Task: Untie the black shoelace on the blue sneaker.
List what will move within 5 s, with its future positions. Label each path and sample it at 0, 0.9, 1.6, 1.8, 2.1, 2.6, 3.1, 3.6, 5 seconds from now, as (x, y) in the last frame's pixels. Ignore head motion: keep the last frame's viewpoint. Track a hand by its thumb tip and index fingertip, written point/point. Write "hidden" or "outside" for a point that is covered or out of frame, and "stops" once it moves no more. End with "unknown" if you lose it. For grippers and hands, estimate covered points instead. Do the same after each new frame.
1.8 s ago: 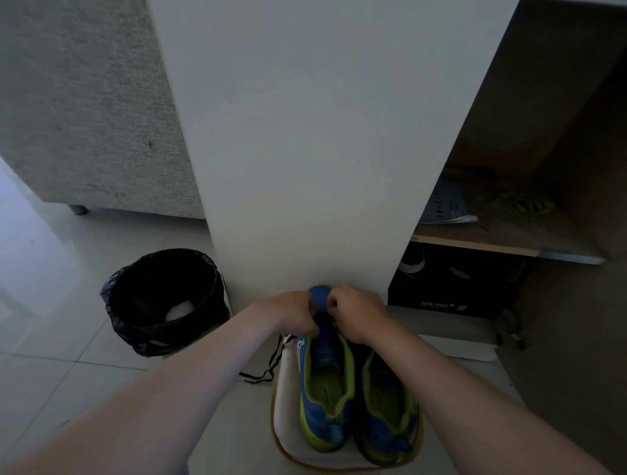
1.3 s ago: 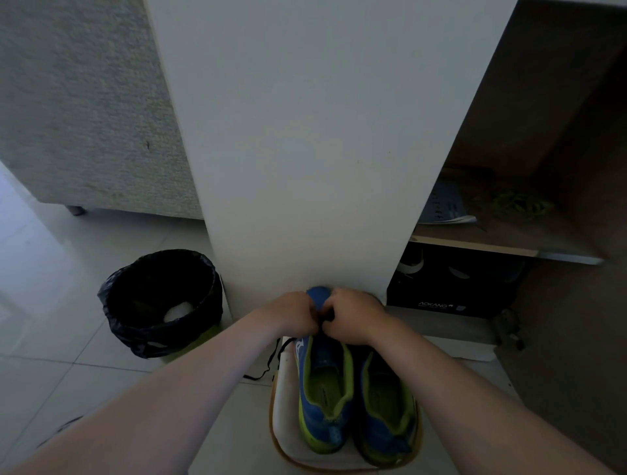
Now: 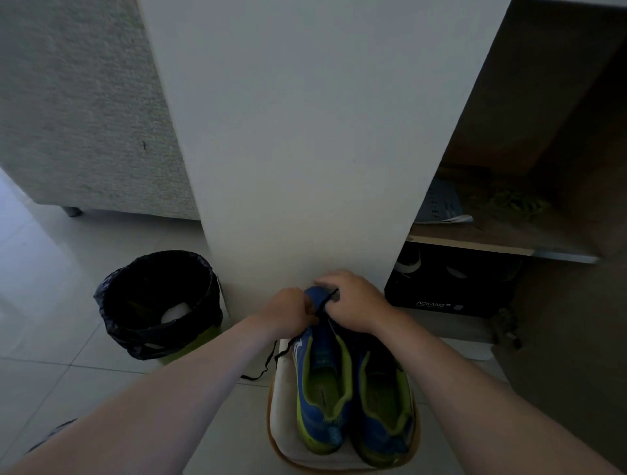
black shoelace: (318, 311) (316, 303) (315, 300) (318, 296) (329, 291) (334, 284) (330, 283) (329, 293) (312, 303)
left hand: (317, 317)/(307, 321) (318, 296)/(311, 308) (325, 274)/(320, 289) (327, 272)/(321, 287) (318, 322)/(314, 317) (313, 318)/(315, 304) (316, 289)/(330, 268) (319, 310)/(316, 307) (291, 285)/(297, 287)
right hand: (328, 301)/(313, 281) (322, 294)/(322, 297) (332, 286)/(336, 277) (313, 305)/(319, 314) (329, 290)/(337, 307) (347, 274)/(349, 298) (333, 294)/(339, 303) (341, 313)/(325, 305) (326, 317)/(336, 325)

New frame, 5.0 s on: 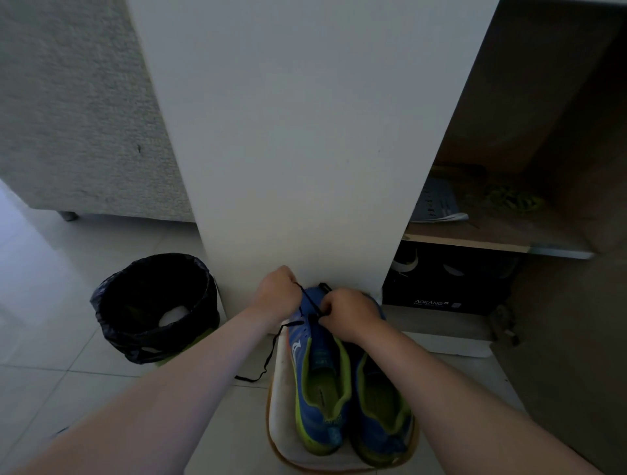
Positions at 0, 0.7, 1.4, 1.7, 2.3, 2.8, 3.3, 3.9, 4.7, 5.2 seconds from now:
black shoelace: (310, 304) (307, 287) (313, 294) (308, 293) (315, 294) (306, 280) (310, 316) (276, 332) (301, 322) (322, 307)
left hand: (288, 286)/(294, 288) (293, 261)/(301, 269) (311, 286)/(316, 285) (296, 258)/(304, 270) (313, 285)/(326, 281) (285, 235)/(297, 246) (314, 302)/(312, 305) (275, 291)/(278, 273) (303, 341)/(300, 323) (312, 319)/(310, 317)
right hand: (324, 318)/(334, 325) (318, 322)/(316, 319) (316, 284)/(314, 289) (315, 310)/(315, 304) (317, 286)/(318, 296) (318, 313)/(317, 308) (318, 308)/(318, 313) (321, 322)/(304, 312) (308, 322)/(320, 322) (338, 289)/(336, 296)

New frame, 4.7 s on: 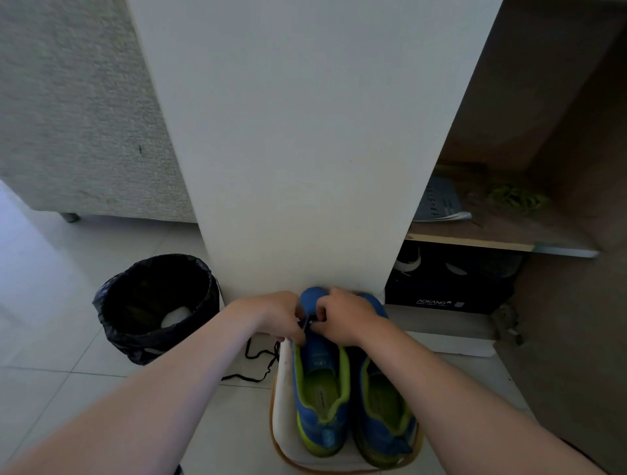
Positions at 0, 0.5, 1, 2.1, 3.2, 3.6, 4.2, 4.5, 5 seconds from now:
black shoelace: (304, 323) (325, 308) (318, 301) (326, 291) (324, 288) (326, 286) (320, 289) (328, 283) (339, 290)
left hand: (306, 342)/(303, 323) (315, 319)/(313, 318) (325, 284)/(328, 287) (329, 277)/(335, 262) (316, 292)/(325, 286) (318, 287)/(316, 298) (320, 298)/(322, 308) (321, 311)/(317, 320) (309, 320)/(318, 313)
right hand: (311, 322)/(323, 323) (340, 289)/(338, 297) (318, 304)/(321, 301) (320, 300)/(325, 309) (327, 279)/(341, 293) (327, 287)/(334, 296) (322, 294)/(323, 305) (328, 282)/(329, 295) (358, 296)/(359, 293)

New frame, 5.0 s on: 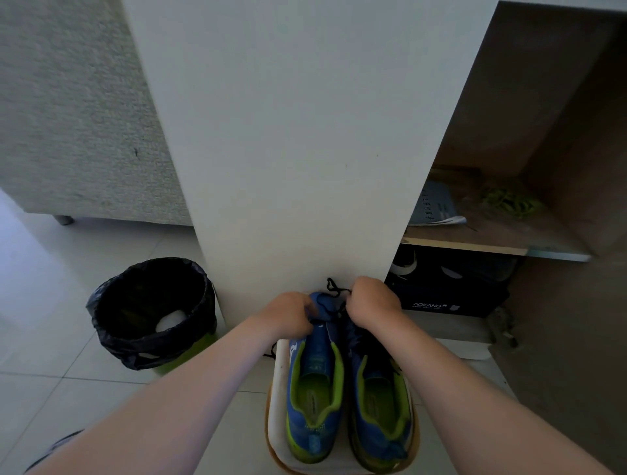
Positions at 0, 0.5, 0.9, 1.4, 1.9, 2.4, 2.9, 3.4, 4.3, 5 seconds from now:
black shoelace: (335, 294) (327, 316) (341, 297) (328, 322) (323, 323) (322, 317) (316, 308) (314, 297) (318, 309) (313, 295)
left hand: (305, 324)/(314, 316) (310, 324)/(321, 320) (312, 321)/(312, 320) (314, 318)/(322, 315) (308, 316)/(310, 304) (320, 316)/(315, 309) (309, 298)/(315, 298) (311, 293)/(312, 304) (317, 313)/(321, 315) (298, 275)/(306, 276)
right hand: (354, 299)/(355, 297) (338, 318)/(325, 309) (361, 301)/(352, 286) (343, 319)/(336, 321) (329, 326)/(336, 327) (329, 324)/(326, 309) (324, 319)/(324, 317) (320, 307)/(322, 304) (328, 321)/(320, 322) (325, 314)/(324, 314)

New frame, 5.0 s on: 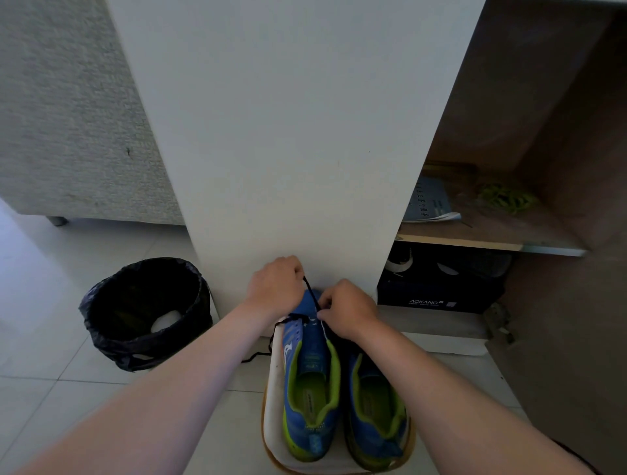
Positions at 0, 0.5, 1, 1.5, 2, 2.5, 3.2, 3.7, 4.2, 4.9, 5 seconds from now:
black shoelace: (308, 294) (316, 293) (297, 277) (312, 292) (297, 288) (287, 315) (303, 292) (281, 303) (284, 320) (294, 319) (294, 319)
left hand: (292, 273)/(300, 275) (319, 284)/(320, 285) (274, 233)/(286, 245) (310, 286)/(323, 279) (286, 265)/(287, 278) (272, 305)/(286, 281) (289, 266)/(295, 278) (279, 270)/(271, 286) (283, 291)/(299, 291) (298, 299)/(297, 303) (298, 294)/(301, 299)
right hand: (320, 312)/(319, 313) (318, 280)/(318, 280) (316, 316)/(316, 313) (314, 282)/(310, 286) (311, 309)/(306, 300) (318, 306)/(315, 311) (313, 319)/(314, 310) (321, 320)/(312, 309) (305, 314)/(306, 316) stops

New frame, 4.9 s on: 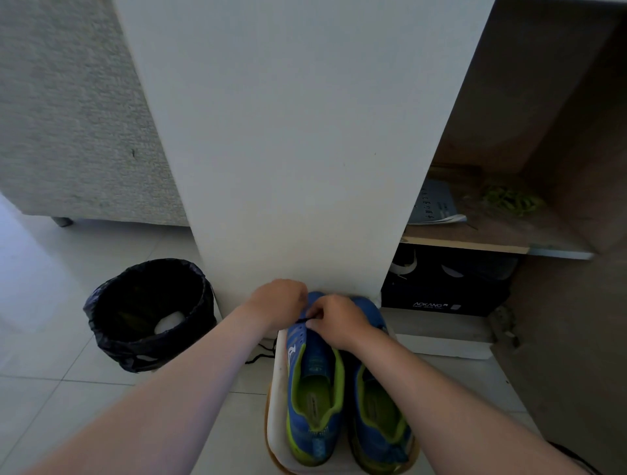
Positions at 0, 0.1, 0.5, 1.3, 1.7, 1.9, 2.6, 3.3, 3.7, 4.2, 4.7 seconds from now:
black shoelace: (298, 321) (298, 322) (307, 302) (310, 284) (319, 285) (312, 279) (321, 286) (318, 290) (321, 291) (313, 282) (349, 284)
left hand: (302, 301)/(301, 305) (302, 297)/(305, 301) (303, 318)/(293, 321) (325, 254)/(325, 267) (309, 305)/(312, 309) (317, 284)/(313, 299) (317, 305)/(316, 310) (318, 288)/(304, 300) (315, 311)/(304, 306) (321, 225)/(329, 238) (328, 317)/(318, 325)
right hand: (307, 320)/(307, 317) (307, 319)/(307, 315) (322, 288)/(322, 295) (305, 306)/(305, 317) (342, 255)/(329, 254) (334, 266)/(326, 255) (342, 253)/(328, 251) (314, 307)/(316, 312) (340, 288)/(340, 292) (305, 293)/(304, 302) (364, 252)/(365, 269)

